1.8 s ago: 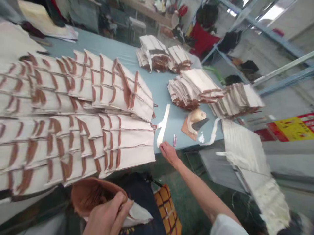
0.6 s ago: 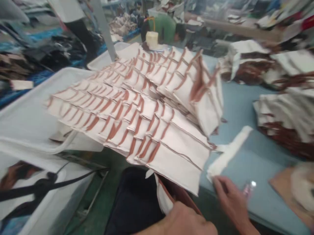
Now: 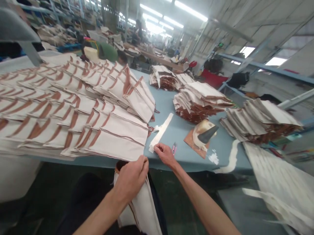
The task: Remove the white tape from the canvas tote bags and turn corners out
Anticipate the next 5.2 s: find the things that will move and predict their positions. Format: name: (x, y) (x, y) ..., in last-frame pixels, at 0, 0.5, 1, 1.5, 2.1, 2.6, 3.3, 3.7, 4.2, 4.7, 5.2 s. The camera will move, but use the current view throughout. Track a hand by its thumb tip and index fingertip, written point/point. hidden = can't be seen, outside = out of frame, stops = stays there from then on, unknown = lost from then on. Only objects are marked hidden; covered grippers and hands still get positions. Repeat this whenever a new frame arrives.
canvas tote bag with brown lining: (138, 204) (146, 184) (146, 184) (146, 184) (146, 184) (146, 184) (146, 184) (146, 184) (144, 194) (127, 210) (131, 213)
white tape strip: (161, 132) (161, 131) (162, 130) (162, 130) (164, 128) (172, 111) (171, 88) (168, 112) (143, 160) (137, 187) (116, 187)
left hand: (145, 161)/(147, 164) (159, 145)/(157, 147) (157, 145)/(155, 149) (157, 149)/(154, 147) (153, 151)/(153, 146) (152, 151)/(153, 146) (152, 153)/(153, 147) (157, 149)/(159, 151) (144, 185)/(150, 179) (105, 184)/(119, 182) (124, 193)/(137, 180)
right hand: (152, 147)/(153, 145) (154, 146)/(154, 144) (155, 144)/(154, 144) (155, 143)/(155, 144) (181, 113)/(181, 113) (185, 89)/(182, 90) (177, 76)/(175, 80) (173, 93)/(172, 104) (152, 148)/(146, 157) (174, 171)/(165, 184) (146, 184)/(148, 167)

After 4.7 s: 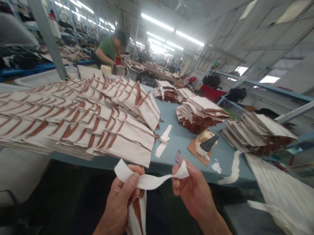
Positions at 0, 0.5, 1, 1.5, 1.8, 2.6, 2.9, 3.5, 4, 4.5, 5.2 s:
canvas tote bag with brown lining: (137, 210) (139, 215) (132, 222) (128, 227) outside outside outside outside outside outside (110, 227)
white tape strip: (151, 181) (133, 180) (136, 186) (139, 177) (140, 179) (139, 199) (140, 204) (141, 202) (137, 207) (124, 219) (116, 213)
left hand: (133, 171)/(139, 174) (144, 181)/(153, 173) (148, 191)/(159, 196) (144, 191)/(143, 201) (127, 190)/(122, 211) (128, 188)/(129, 220) (144, 194)/(131, 224) (146, 198)/(134, 224) (136, 211)/(126, 233) (106, 194)/(97, 233) (102, 225)/outside
right hand: (184, 162)/(177, 174) (161, 175)/(162, 163) (138, 190)/(134, 182) (142, 176)/(139, 179) (144, 189)/(139, 194) (146, 206)/(143, 210) (145, 213)/(143, 215) (154, 211)/(147, 201) (135, 205)/(139, 203) (126, 212)/(132, 228) (124, 211)/(125, 215)

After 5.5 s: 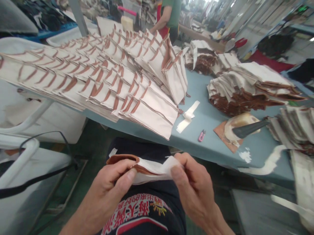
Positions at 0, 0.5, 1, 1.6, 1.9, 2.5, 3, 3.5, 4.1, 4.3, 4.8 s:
canvas tote bag with brown lining: (142, 171) (145, 168) (147, 165) (143, 169) (142, 169) (140, 163) (136, 168) (141, 185) (137, 191) (135, 192) (134, 188)
white tape strip: (157, 167) (156, 163) (151, 159) (146, 161) (147, 160) (150, 164) (146, 179) (154, 205) (144, 212) (133, 216) (139, 202)
left hand: (137, 169)/(145, 176) (142, 156)/(147, 170) (147, 153)/(147, 173) (141, 154)/(144, 169) unknown
right hand: (168, 164)/(171, 181) (159, 158)/(162, 168) (156, 152)/(158, 162) (150, 155)/(153, 165) (149, 154)/(153, 165) (151, 160)/(155, 168) (142, 166)/(151, 174) (143, 169)/(154, 178) (153, 165)/(146, 164) (125, 204)/(129, 171) (138, 175)/(141, 176)

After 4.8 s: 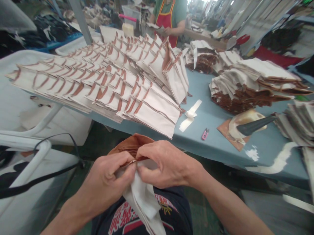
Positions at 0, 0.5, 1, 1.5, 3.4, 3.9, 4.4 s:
canvas tote bag with brown lining: (138, 181) (135, 188) (136, 193) (137, 194) hidden (113, 140) outside
white tape strip: (144, 195) (134, 203) (139, 207) (136, 210) hidden hidden hidden
right hand: (142, 170)/(145, 170) (142, 183)/(147, 186) (137, 190)/(145, 190) (141, 186)/(145, 196) unknown

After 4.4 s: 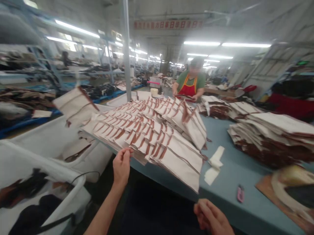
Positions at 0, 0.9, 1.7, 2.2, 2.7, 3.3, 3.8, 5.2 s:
layered white tape strips: (215, 164) (215, 164) (215, 164) (215, 164) (220, 162) (229, 157) (247, 170) (228, 176)
left hand: (130, 147)/(131, 150) (176, 155)/(178, 152) (181, 156)/(180, 153) (206, 174)/(205, 174) (205, 179)/(206, 185) (216, 162)/(213, 161) (239, 175)/(237, 179) (221, 175)/(224, 178)
right hand: (200, 200)/(197, 214) (190, 128)/(192, 126) (222, 158)/(225, 157) (226, 156)/(229, 156) unknown

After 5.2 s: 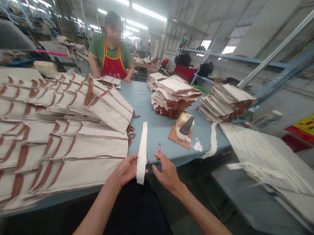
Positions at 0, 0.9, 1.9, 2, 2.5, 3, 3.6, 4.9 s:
left hand: (140, 153)/(144, 154) (141, 154)/(146, 155) (143, 157)/(142, 157) (142, 157)/(142, 157) (143, 155)/(142, 156) (134, 176)/(136, 182) (144, 175)/(146, 176) (146, 176)/(148, 173)
right hand: (154, 165)/(152, 156) (151, 165)/(150, 176) (146, 168)/(145, 169) (148, 168)/(147, 170) (145, 165)/(138, 172) (142, 177)/(139, 179) (151, 186)/(148, 178) (150, 171)/(148, 178)

